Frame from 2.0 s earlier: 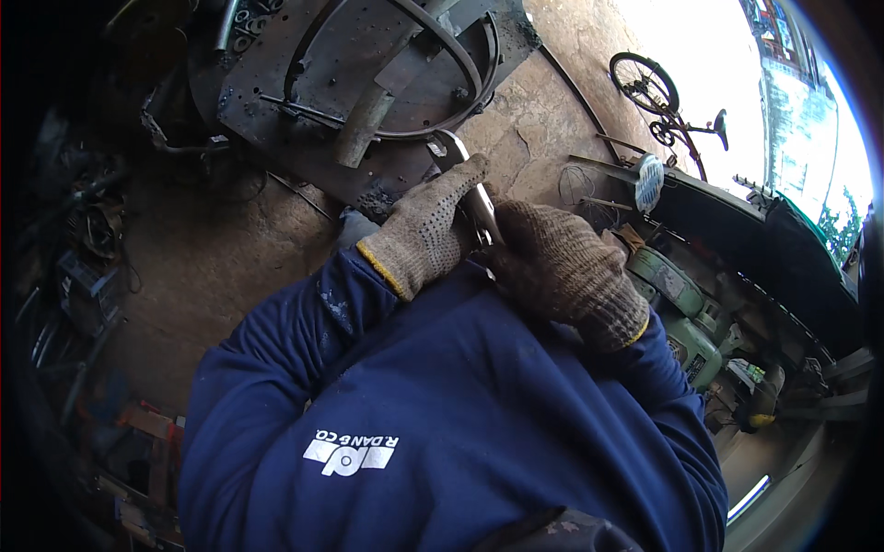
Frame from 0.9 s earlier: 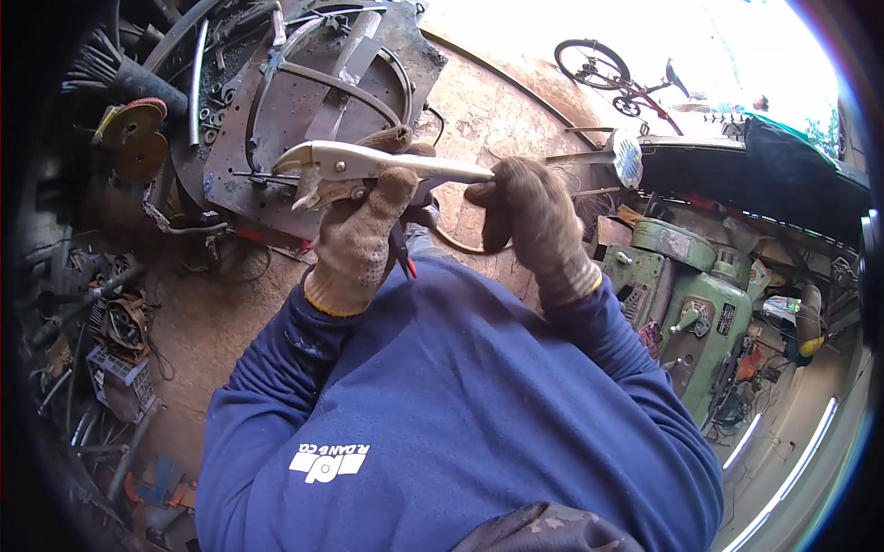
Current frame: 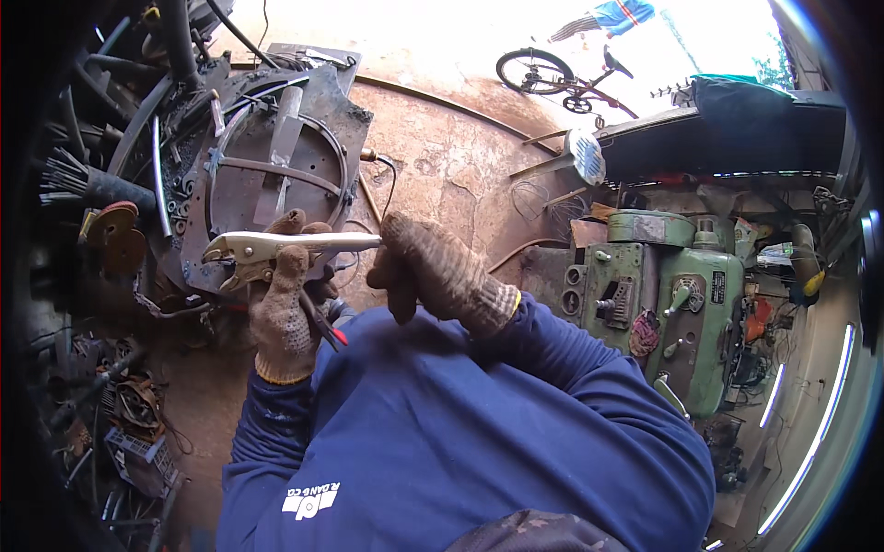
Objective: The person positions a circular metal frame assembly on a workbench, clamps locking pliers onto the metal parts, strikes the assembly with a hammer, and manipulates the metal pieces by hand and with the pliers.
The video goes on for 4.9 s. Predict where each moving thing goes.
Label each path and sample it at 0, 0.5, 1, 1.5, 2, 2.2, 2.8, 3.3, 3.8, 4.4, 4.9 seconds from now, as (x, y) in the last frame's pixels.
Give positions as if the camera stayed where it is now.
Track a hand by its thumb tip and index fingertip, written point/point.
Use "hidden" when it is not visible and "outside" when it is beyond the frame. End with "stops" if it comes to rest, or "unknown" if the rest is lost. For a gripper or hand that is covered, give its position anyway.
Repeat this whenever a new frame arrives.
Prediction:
silver locking pliers with red-tipped lever: (290, 247) (292, 245) (291, 249) (301, 250) (332, 229) (369, 230) (378, 242) (377, 244) (367, 239) (359, 238) (360, 240)
left hand: (292, 246)/(298, 215) (284, 244)/(293, 215) (285, 245)/(296, 220) (294, 249)/(310, 227) (334, 237)/(351, 222) (362, 219)/(377, 224) (348, 225)/(389, 230) (349, 225)/(383, 230) (348, 286)/(332, 264) (306, 242)/(226, 218) (310, 256)/(275, 235)
right hand: (383, 237)/(376, 271) (374, 258)/(374, 234) (370, 278)/(369, 252) (372, 281)/(366, 247) (403, 230)/(373, 264) (405, 254)/(366, 257) (397, 273)/(374, 279) (398, 288)/(380, 284) (374, 230)/(370, 268) (370, 231)/(363, 267) (373, 239)/(364, 263)

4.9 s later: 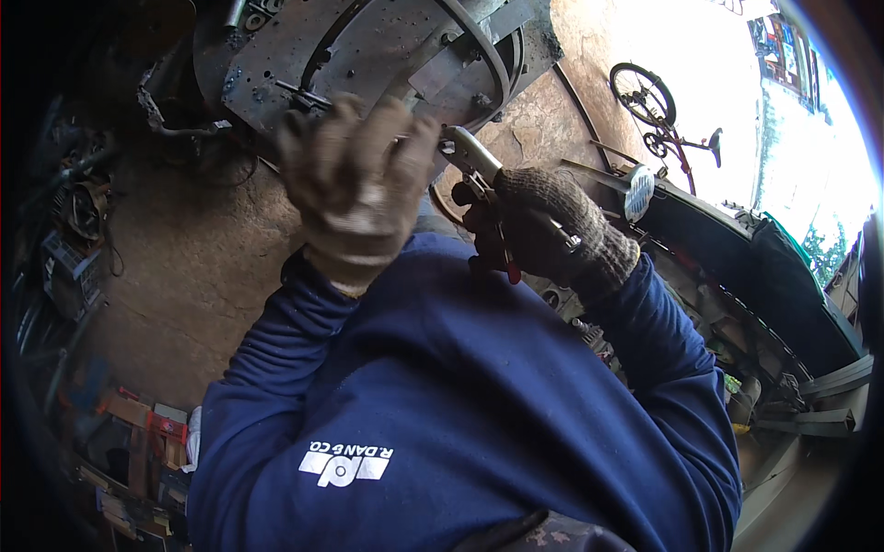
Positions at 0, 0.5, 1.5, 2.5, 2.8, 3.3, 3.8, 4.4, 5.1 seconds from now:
silver locking pliers with red-tipped lever: (488, 172) (491, 169) (495, 176) (503, 179) (487, 180) (527, 209) (512, 193) (512, 178) (509, 183)
left hand: (425, 155)/(420, 112) (465, 183)/(468, 174) (489, 146)/(509, 167) (524, 164)/(522, 134) (523, 169)/(513, 142) (521, 213)/(538, 181) (517, 155)/(511, 185) (503, 137)/(503, 171) (505, 152)/(504, 176)
right hand: (511, 186)/(470, 195) (515, 187)/(474, 188) (514, 237)/(499, 220) (599, 262)/(556, 261) (566, 271)/(544, 255) (588, 252)/(514, 214) (555, 203)/(498, 217) (539, 192)/(500, 205) (498, 257)/(499, 232)

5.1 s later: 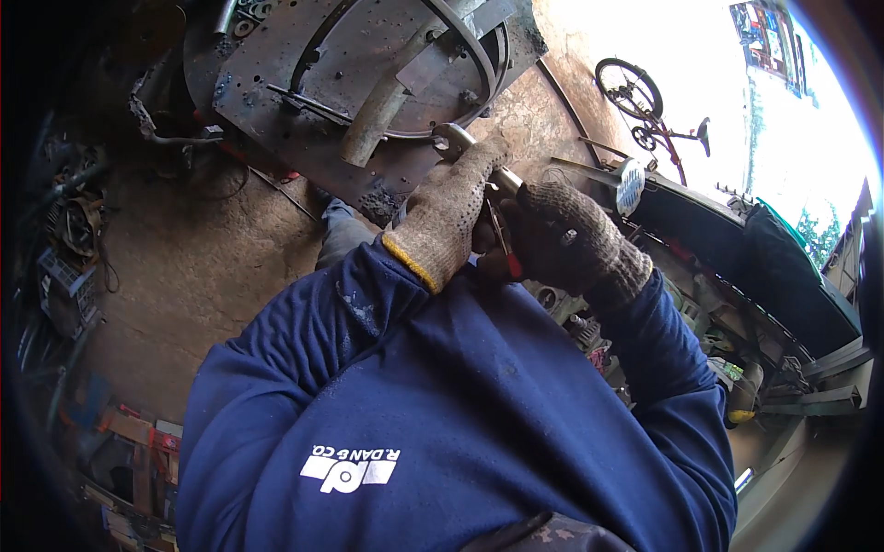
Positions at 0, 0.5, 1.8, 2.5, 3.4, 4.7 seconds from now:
left hand: (495, 146)/(495, 170) (493, 152)/(493, 174) (413, 133)/(374, 68) (414, 130)/(378, 67) (500, 192)/(504, 187) (501, 150)/(506, 161)
right hand: (493, 251)/(493, 226) (497, 266)/(495, 249) (496, 220)/(474, 226) (502, 246)/(477, 245) (503, 263)/(484, 247) (529, 242)/(549, 219)

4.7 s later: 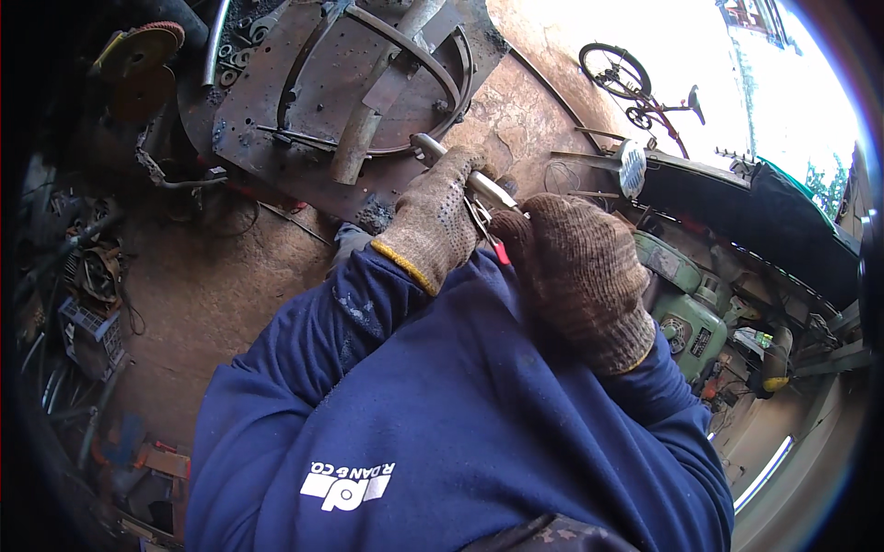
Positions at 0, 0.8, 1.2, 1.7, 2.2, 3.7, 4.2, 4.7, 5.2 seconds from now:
left hand: (477, 150)/(484, 159) (477, 139)/(483, 157) (477, 144)/(487, 168) (481, 174)/(483, 177) (472, 158)/(482, 179) (477, 162)/(480, 171) (475, 148)/(485, 163) (486, 192)/(475, 157) (489, 209)/(489, 170)
right hand: (510, 229)/(527, 205) (493, 253)/(490, 211) (500, 250)/(499, 229) (493, 256)/(483, 243) (496, 248)/(485, 241) (511, 230)/(523, 246) (522, 246)/(538, 231) (518, 238)/(532, 210) (505, 255)/(493, 224)

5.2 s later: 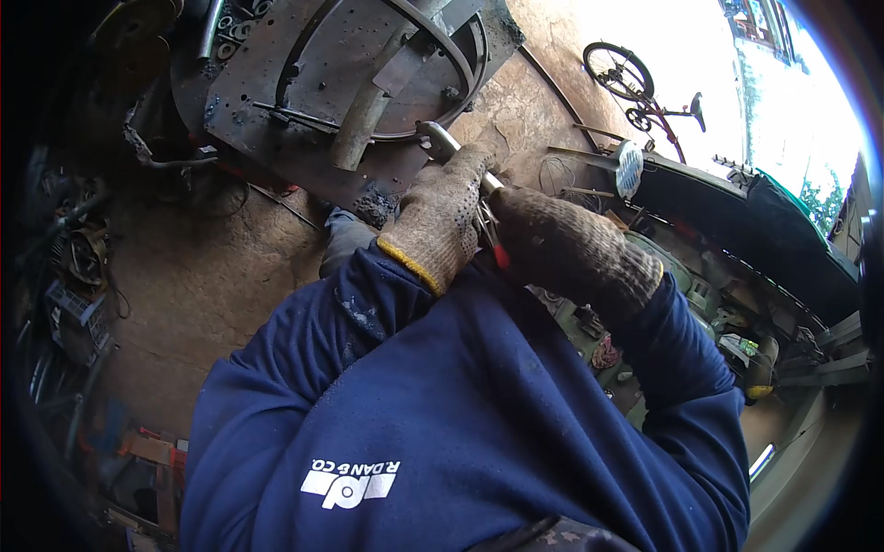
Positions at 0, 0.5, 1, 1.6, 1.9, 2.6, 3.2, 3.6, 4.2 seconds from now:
silver locking pliers with red-tipped lever: (483, 179) (480, 181) (485, 178) (489, 179) (487, 173) (496, 166) (500, 159) (495, 181) (486, 168)
left hand: (494, 204)/(496, 163) (490, 192)/(477, 169) (478, 216)/(478, 142) (481, 210)/(482, 135) (498, 161)/(486, 144) (472, 152)/(504, 166) (496, 152)/(490, 166) (500, 180)/(501, 165) (476, 135)/(490, 164)
right hand: (509, 253)/(497, 221) (485, 238)/(469, 220) (501, 224)/(498, 168) (510, 210)/(499, 172) (502, 203)/(501, 172) (533, 197)/(535, 176) (563, 226)/(561, 200) (532, 225)/(474, 204) (516, 179)/(479, 193)

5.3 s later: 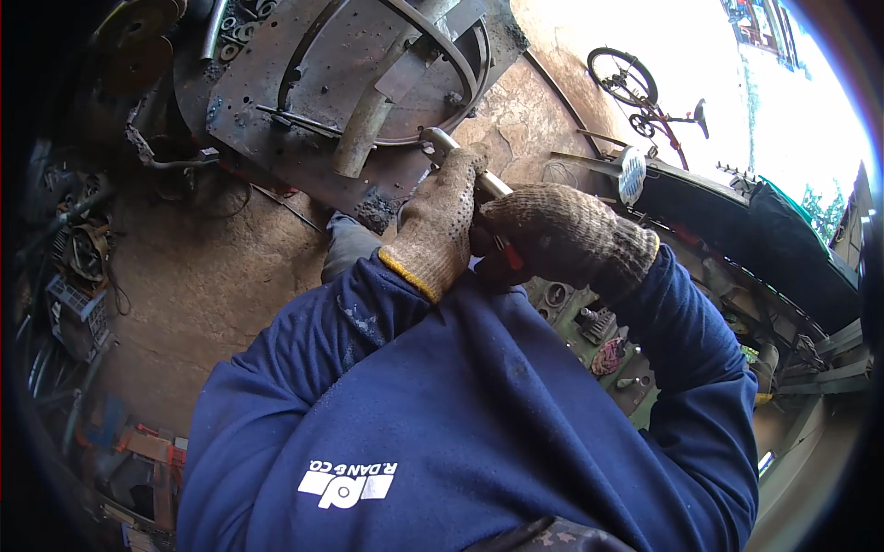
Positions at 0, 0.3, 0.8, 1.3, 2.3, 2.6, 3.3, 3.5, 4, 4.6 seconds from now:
left hand: (475, 164)/(479, 178) (478, 218)/(475, 160) (475, 158)/(488, 169) (413, 218)/(409, 192) (310, 119)/(273, 89) (299, 117)/(265, 86) (321, 274)/(293, 278) (433, 252)/(425, 247) (501, 104)/(493, 93) (458, 97)/(447, 97)
right hand: (502, 256)/(479, 243) (505, 264)/(481, 250) (505, 173)/(492, 186) (521, 201)/(514, 190) (499, 246)/(496, 249) (493, 251)/(484, 253) (560, 174)/(553, 179) (568, 165)/(563, 170) (529, 104)/(522, 110) (498, 27)/(487, 26)

